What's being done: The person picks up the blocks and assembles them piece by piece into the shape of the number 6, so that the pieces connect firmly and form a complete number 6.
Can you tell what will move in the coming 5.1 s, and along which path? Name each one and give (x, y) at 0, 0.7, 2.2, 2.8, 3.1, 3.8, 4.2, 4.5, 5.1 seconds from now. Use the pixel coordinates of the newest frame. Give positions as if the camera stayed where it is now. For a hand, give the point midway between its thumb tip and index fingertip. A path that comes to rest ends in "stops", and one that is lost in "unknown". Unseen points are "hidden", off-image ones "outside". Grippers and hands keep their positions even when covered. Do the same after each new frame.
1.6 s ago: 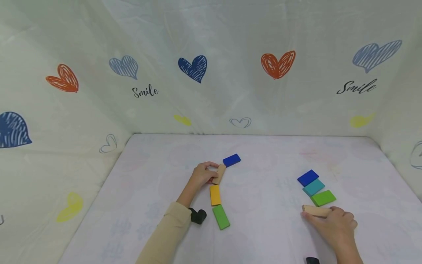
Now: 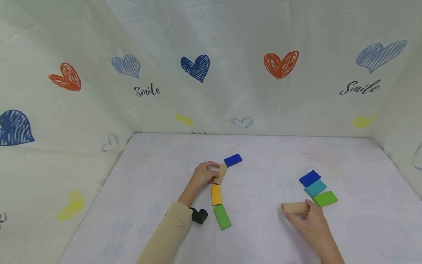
plain wooden block: (295, 208) (264, 195) (235, 182) (233, 184) stops
right hand: (297, 209) (265, 197) (235, 183) (237, 182) (236, 182) (235, 182) (235, 182) (237, 181) (261, 177)

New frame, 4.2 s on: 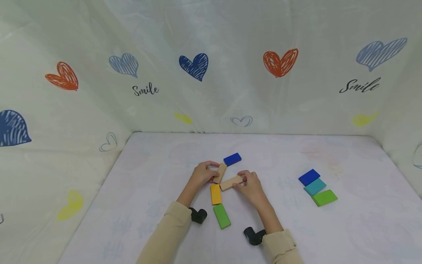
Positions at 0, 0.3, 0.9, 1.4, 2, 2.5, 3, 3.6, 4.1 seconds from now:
dark blue block: (309, 177) (309, 177) (309, 177) (309, 177) (309, 177) (308, 177) (308, 176) (294, 176) (280, 180)
right hand: (235, 181) (237, 180) (260, 176) (291, 173) (313, 177) (313, 179) (312, 178) (295, 177) (280, 181)

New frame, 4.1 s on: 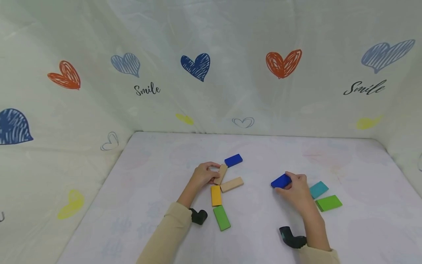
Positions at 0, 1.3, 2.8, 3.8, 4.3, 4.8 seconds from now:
dark blue block: (282, 182) (257, 183) stops
right hand: (282, 183) (262, 187) (258, 187) (265, 183) (287, 178) (308, 182)

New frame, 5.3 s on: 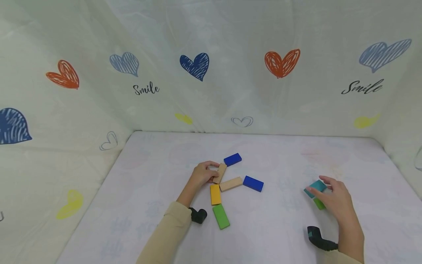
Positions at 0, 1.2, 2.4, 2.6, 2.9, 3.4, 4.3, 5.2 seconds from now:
teal block: (316, 188) (309, 186) (253, 209) (247, 215) (245, 217) (243, 229) stops
right hand: (316, 183) (309, 186) (249, 213) (247, 217) (247, 218) (245, 228) stops

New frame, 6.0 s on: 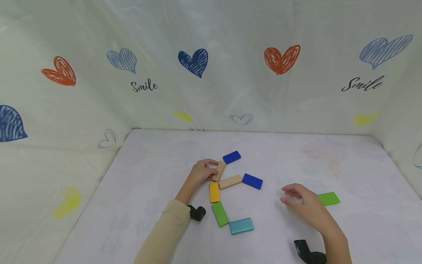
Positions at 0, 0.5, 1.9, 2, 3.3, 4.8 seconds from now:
green block: (327, 199) (327, 199) (326, 198) (325, 197) (284, 194) (258, 206)
right hand: (281, 196) (314, 190) (330, 202) (330, 202) (285, 197) (257, 209)

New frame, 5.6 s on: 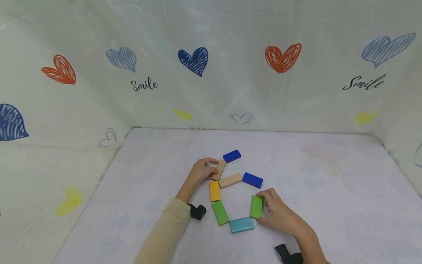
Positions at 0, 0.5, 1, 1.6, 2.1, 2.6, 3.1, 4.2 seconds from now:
right hand: (256, 211) (258, 204) (264, 186) (260, 185) (259, 190) stops

